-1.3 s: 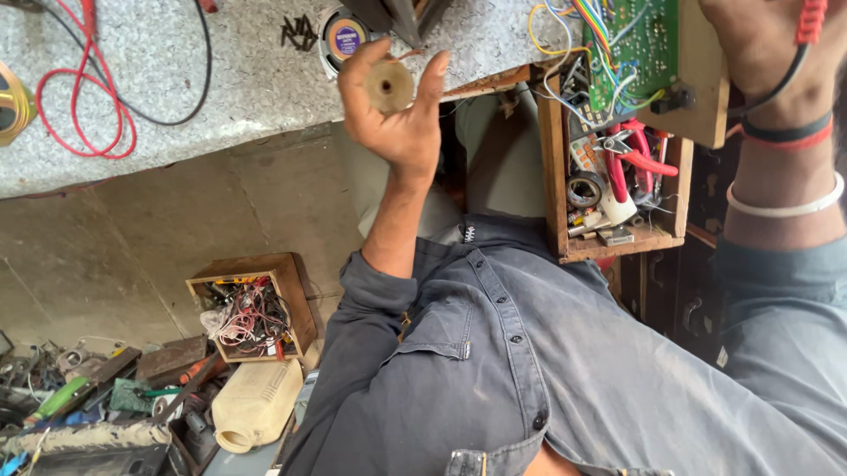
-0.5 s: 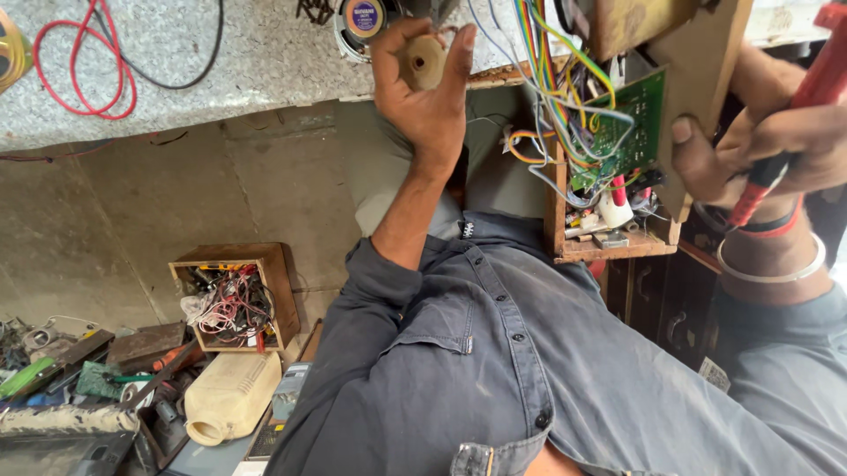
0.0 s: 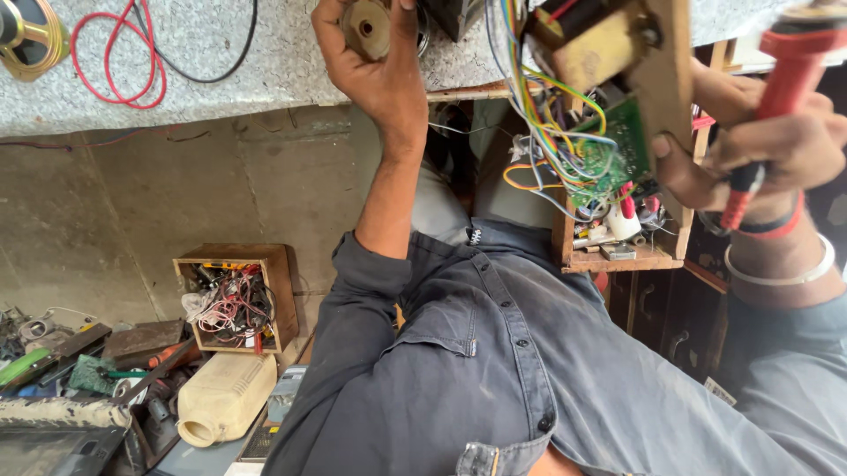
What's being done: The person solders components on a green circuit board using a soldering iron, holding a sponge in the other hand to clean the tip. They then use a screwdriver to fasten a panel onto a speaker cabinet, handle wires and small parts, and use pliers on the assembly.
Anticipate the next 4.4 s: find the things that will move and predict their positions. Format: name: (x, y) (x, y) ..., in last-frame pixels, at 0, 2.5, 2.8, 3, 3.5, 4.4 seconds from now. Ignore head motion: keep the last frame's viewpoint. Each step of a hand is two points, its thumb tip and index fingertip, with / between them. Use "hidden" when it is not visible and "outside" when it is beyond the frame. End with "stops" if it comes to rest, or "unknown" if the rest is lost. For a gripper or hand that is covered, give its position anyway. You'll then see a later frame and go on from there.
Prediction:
red-handled soldering iron: (786, 86) hidden hidden (739, 228) (684, 185) (660, 162)
small round cream spool of desoldering wick: (367, 28) (506, 152) (566, 118) (561, 102) (560, 100) (570, 103)
wooden panel with green circuit board and wires: (629, 119) (616, 86) stops
left hand: (403, 11)/(370, 2) (541, 162)/(512, 115) (593, 120)/(562, 88) (569, 122)/(558, 86) (548, 112)/(571, 78) (561, 112)/(578, 76)

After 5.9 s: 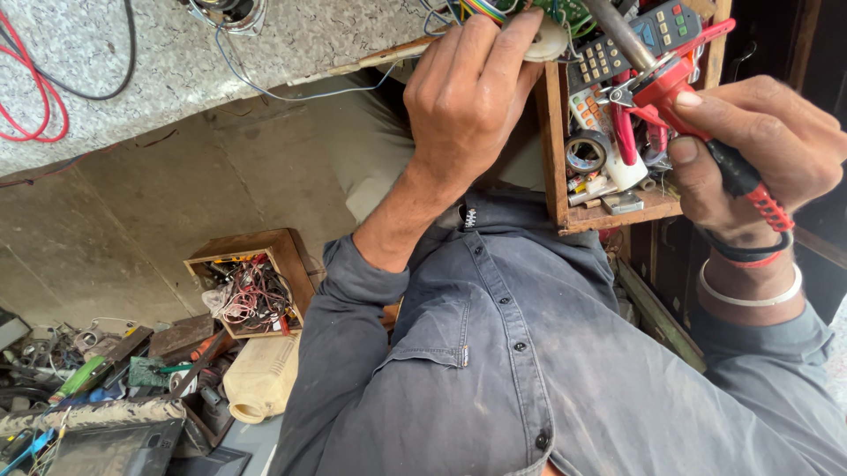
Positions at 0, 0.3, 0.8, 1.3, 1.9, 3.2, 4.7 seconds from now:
red-handled soldering iron: (668, 90) (673, 99) (677, 79) (674, 86) (669, 84) (659, 78) (717, 92)
small round cream spool of desoldering wick: (545, 41) (552, 32) (547, 28) (551, 5) (560, 21) (559, 19) (537, 47)
left hand: (537, 45)/(532, 8) (535, 42)/(537, 1) (538, 43)/outside (554, 16)/outside (518, 38)/outside (535, 35)/outside (506, 59)/(528, 22)
right hand: (672, 143)/(683, 103) (673, 146)/(687, 111) (678, 114)/(696, 84) (668, 128)/(684, 101) (663, 125)/(680, 95) (674, 120)/(670, 90) (709, 144)/(741, 110)

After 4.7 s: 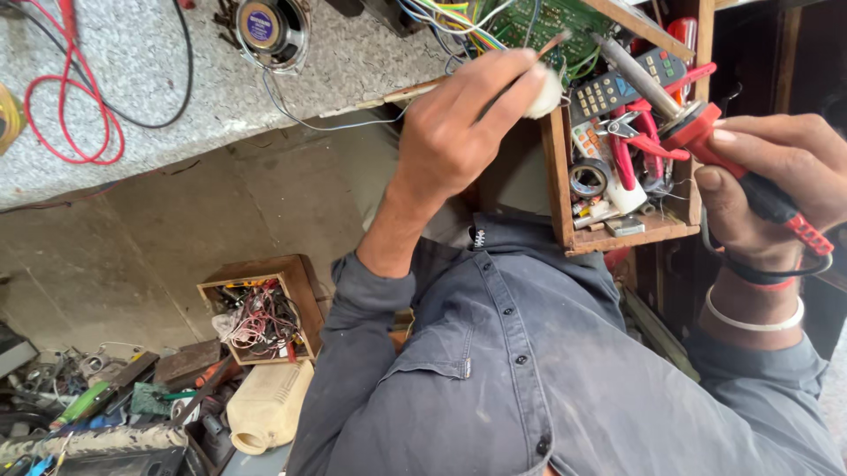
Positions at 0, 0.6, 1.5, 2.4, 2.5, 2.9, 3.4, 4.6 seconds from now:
red-handled soldering iron: (696, 130) (648, 125) (637, 124) (626, 122) (626, 122) (617, 131) (638, 114) (689, 128)
small round cream spool of desoldering wick: (541, 93) (540, 79) (535, 81) (535, 75) (535, 73) (538, 64) (541, 58) (556, 78)
left hand: (514, 102)/(534, 73) (506, 86)/(529, 49) (510, 85)/(527, 54) (502, 83)/(524, 47) (505, 81)/(524, 46) (503, 72)/(530, 36) (503, 58)/(531, 29) (528, 83)/(547, 56)
right hand: (692, 173)/(718, 144) (648, 157)/(664, 132) (635, 147)/(651, 127) (625, 156)/(636, 136) (629, 152)/(641, 134) (610, 157)/(631, 137) (635, 145)/(655, 126) (685, 164)/(709, 138)

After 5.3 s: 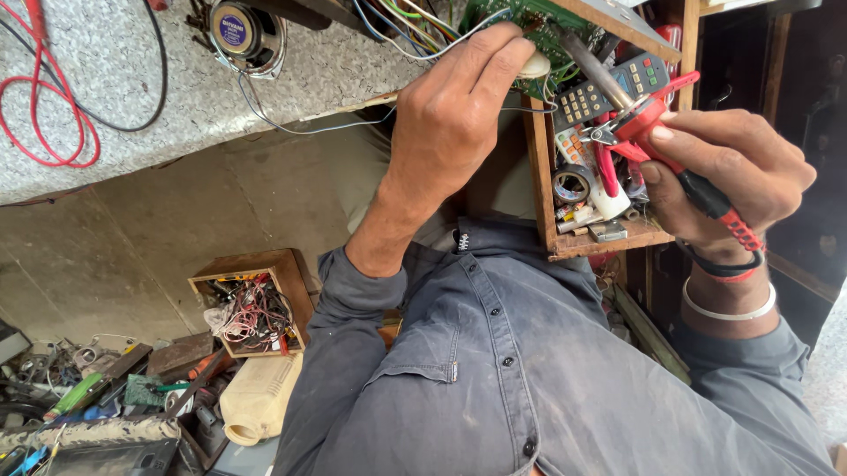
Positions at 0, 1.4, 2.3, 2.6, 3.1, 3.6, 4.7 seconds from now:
red-handled soldering iron: (643, 123) (647, 109) (650, 94) (707, 129) (726, 115) (676, 117) (658, 123)
small round cream spool of desoldering wick: (533, 65) (546, 67) (547, 62) (538, 92) (283, 236) (521, 108) (522, 80)
left hand: (500, 68)/(522, 41) (516, 83)/(528, 47) (512, 80)/(526, 47) (512, 110)/(520, 83) (287, 240)/(278, 230) (494, 114)/(510, 91) (502, 79)/(514, 64)
right hand: (635, 157)/(657, 127) (652, 143)/(664, 114) (665, 145)/(676, 111) (736, 179)/(753, 134) (740, 158)/(758, 127) (680, 156)/(705, 121) (656, 160)/(680, 130)

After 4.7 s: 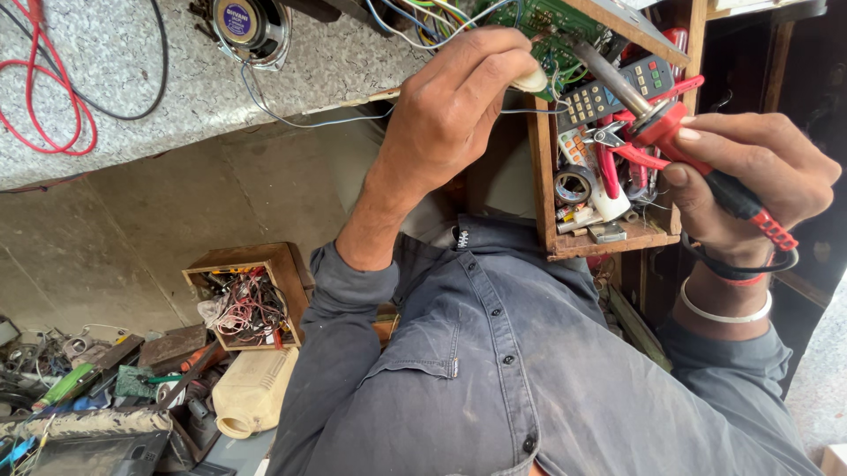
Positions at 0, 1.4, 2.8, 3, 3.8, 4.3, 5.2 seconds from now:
red-handled soldering iron: (663, 126) (643, 124) (718, 151) (695, 131) (632, 134) stops
small round cream spool of desoldering wick: (531, 79) (527, 69) (268, 215) (256, 182) (516, 75) (517, 81) (514, 85)
left hand: (511, 78)/(524, 63) (505, 69)/(522, 51) (292, 206)/(291, 190) (269, 185)/(268, 172) (492, 73)/(513, 56) (500, 75)/(517, 59) (497, 78)/(515, 65)
right hand: (660, 162)/(684, 133) (650, 158)/(661, 134) (742, 199)/(759, 160) (703, 177)/(723, 145) (629, 167)/(649, 138) stops

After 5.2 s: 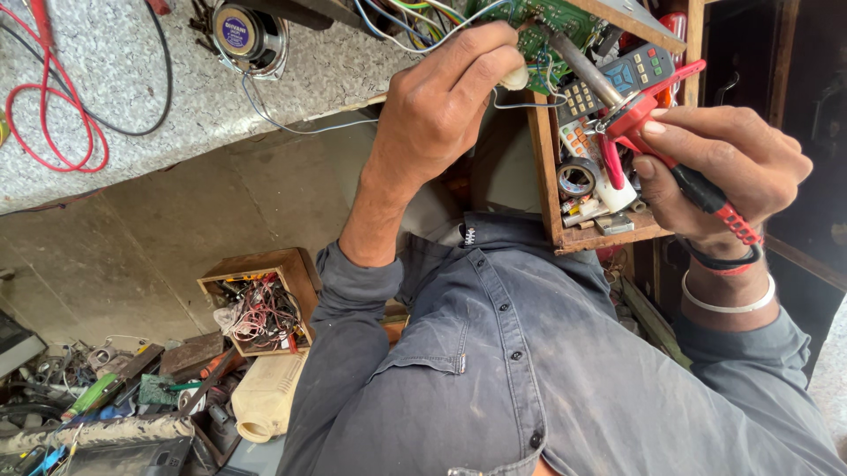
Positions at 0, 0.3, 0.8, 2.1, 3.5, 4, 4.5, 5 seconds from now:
red-handled soldering iron: (634, 119) (634, 118) (632, 118) (622, 117) (656, 110) (641, 108) (640, 112) (643, 118)
left hand: (496, 71)/(513, 56) (492, 72)/(511, 57) (497, 65)/(510, 52) (491, 57)/(513, 40) stops
right hand: (632, 152)/(650, 124) (633, 153)/(649, 124) (629, 152)/(647, 121) (629, 148)/(640, 127) (666, 142)/(680, 114) (647, 137)/(667, 106) (644, 142)/(664, 112) (643, 148)/(666, 120)

